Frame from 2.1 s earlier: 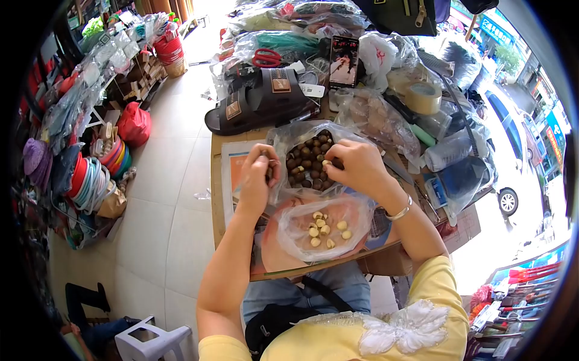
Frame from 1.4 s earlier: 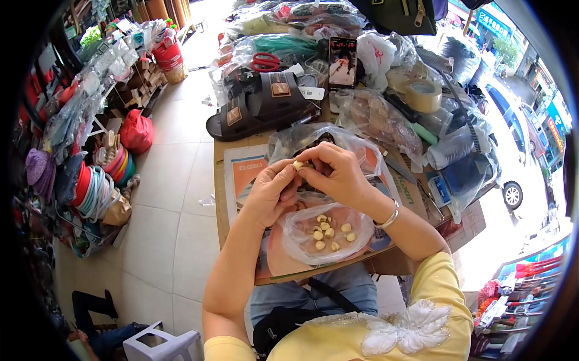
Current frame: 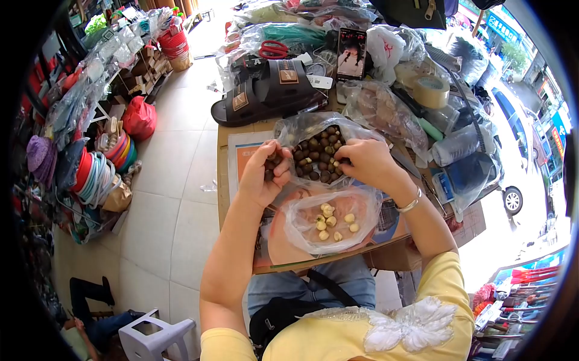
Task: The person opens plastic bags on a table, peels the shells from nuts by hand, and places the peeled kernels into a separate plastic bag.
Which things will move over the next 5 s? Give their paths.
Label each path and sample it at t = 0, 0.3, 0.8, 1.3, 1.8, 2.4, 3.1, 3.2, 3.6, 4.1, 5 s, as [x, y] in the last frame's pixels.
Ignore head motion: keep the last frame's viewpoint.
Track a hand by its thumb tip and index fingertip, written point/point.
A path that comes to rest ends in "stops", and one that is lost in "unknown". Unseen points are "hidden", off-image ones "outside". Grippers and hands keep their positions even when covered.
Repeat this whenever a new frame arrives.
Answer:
pale nut kernel: hidden [337, 164] [336, 164] [327, 213] hidden hidden hidden hidden hidden hidden hidden
pale nut kernel: hidden hidden hidden hidden hidden [336, 166] [322, 202] [324, 207] stops
right hand: [343, 165]/[341, 159] [344, 166]/[344, 160] [342, 167]/[343, 161] [344, 216]/[335, 210] [339, 165]/[336, 156] [344, 170]/[341, 163] [332, 207]/[328, 198] [333, 206]/[329, 198] [338, 194]/[334, 187] [334, 181]/[325, 171] [325, 167]/[323, 154]

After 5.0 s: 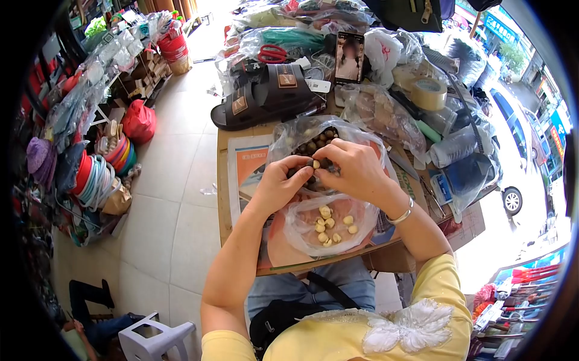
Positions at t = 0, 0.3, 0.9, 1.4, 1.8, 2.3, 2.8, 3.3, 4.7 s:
handful of brown nut shells: hidden hidden hidden [271, 170] [271, 166] [283, 177] [283, 176] [281, 175] hidden
left hand: [310, 169]/[313, 163] [304, 167]/[310, 159] [300, 160]/[310, 158] [272, 149]/[285, 143] [264, 144]/[277, 144] [291, 157]/[303, 151] [290, 157]/[302, 151] [288, 157]/[299, 149] [307, 161]/[312, 160]
right hand: [323, 170]/[321, 157] [324, 167]/[320, 156] [315, 164]/[313, 154] [324, 215]/[315, 206] [348, 144]/[347, 137] [350, 133]/[350, 125] [350, 129]/[345, 123] [348, 174]/[344, 164] [316, 168]/[317, 155]

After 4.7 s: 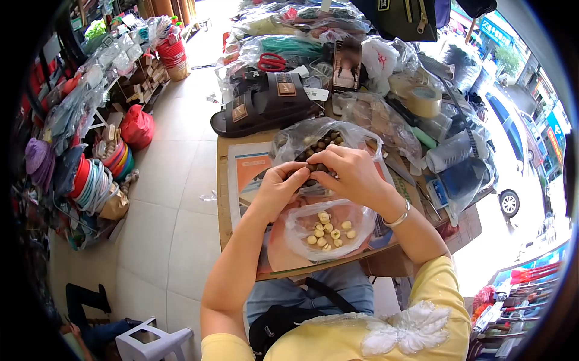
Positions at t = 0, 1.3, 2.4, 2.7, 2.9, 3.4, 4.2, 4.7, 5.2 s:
left hand: [306, 168]/[311, 167] [303, 170]/[310, 168] [266, 153]/[282, 157] [264, 153]/[277, 156] [268, 153]/[276, 157] [272, 155]/[279, 157] stops
right hand: [315, 175]/[316, 162] [312, 177]/[314, 159] [348, 156]/[347, 148] [338, 158]/[342, 152] [339, 158]/[342, 152] [338, 189]/[336, 181] [332, 159]/[330, 154] [345, 199]/[343, 194] [333, 156]/[337, 150]

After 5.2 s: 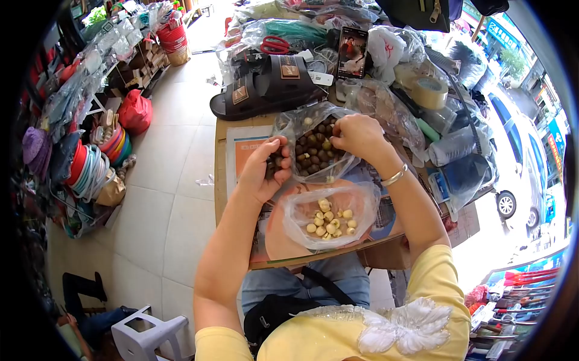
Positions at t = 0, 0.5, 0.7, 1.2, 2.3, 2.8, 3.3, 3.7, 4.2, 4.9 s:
pale nut kernel: hidden [337, 139] [341, 146] [349, 153] hidden hidden hidden hidden hidden hidden
pale nut kernel: hidden hidden hidden hidden hidden hidden hidden [353, 151] [336, 198] [336, 198]
right hand: [336, 143]/[340, 137] [343, 141]/[344, 135] [345, 149]/[343, 142] [354, 149]/[345, 153] [359, 142]/[357, 136] [353, 139]/[353, 139] [354, 145]/[354, 138] [357, 153]/[355, 151] [353, 141]/[349, 137] [352, 138]/[352, 137]

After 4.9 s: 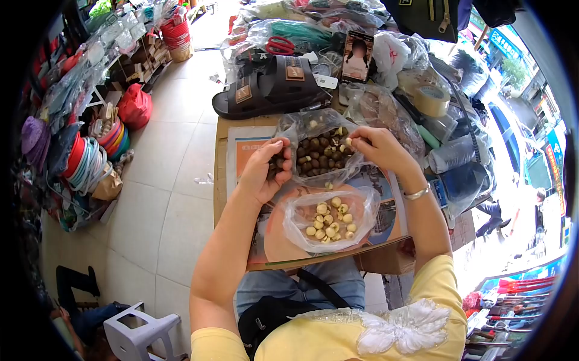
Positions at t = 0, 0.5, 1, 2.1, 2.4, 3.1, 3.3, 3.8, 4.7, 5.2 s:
handful of brown nut shells: [276, 165] [276, 165] hidden [286, 170] [280, 165] hidden hidden hidden hidden hidden
pale nut kernel: hidden hidden [326, 155] [335, 201] hidden hidden hidden hidden hidden hidden
pale nut kernel: hidden hidden hidden hidden hidden [314, 155] [312, 156] [313, 156] [333, 183] hidden
right hand: [354, 142]/[354, 141] [349, 152]/[351, 146] [330, 161]/[334, 148] [346, 195]/[334, 189] [347, 147]/[343, 136] [327, 162]/[317, 148] [322, 164]/[318, 149] [322, 165]/[321, 151] [358, 142]/[351, 133] [344, 135]/[348, 136]

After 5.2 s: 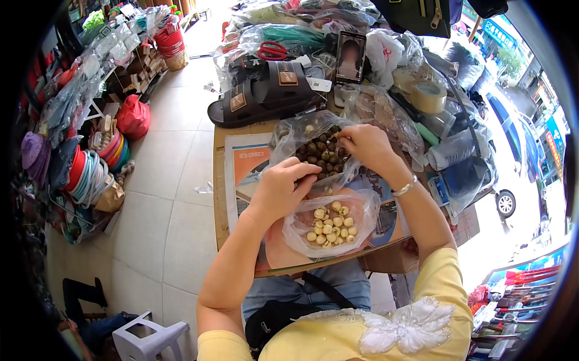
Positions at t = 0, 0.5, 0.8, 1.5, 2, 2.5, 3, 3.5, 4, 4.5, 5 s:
pale nut kernel: hidden hidden hidden hidden hidden [322, 140] [338, 183] hidden hidden hidden hidden
left hand: [313, 180]/[318, 170] [304, 173]/[309, 164] [300, 170]/[304, 161] [278, 140]/[270, 131] [257, 132]/[260, 134] [281, 148]/[273, 137] [285, 164]/[284, 143] [279, 161]/[279, 137] [295, 152]/[288, 134] [305, 157]/[306, 150] [310, 157]/[308, 145]
right hand: [341, 138]/[345, 138] [338, 136]/[337, 128] [337, 136]/[338, 128] [326, 153]/[323, 145] [307, 129]/[304, 122] [325, 145]/[326, 138] [342, 187]/[338, 181] [315, 139]/[309, 130] [311, 146]/[310, 133] [317, 156]/[316, 143] [318, 158]/[318, 150]

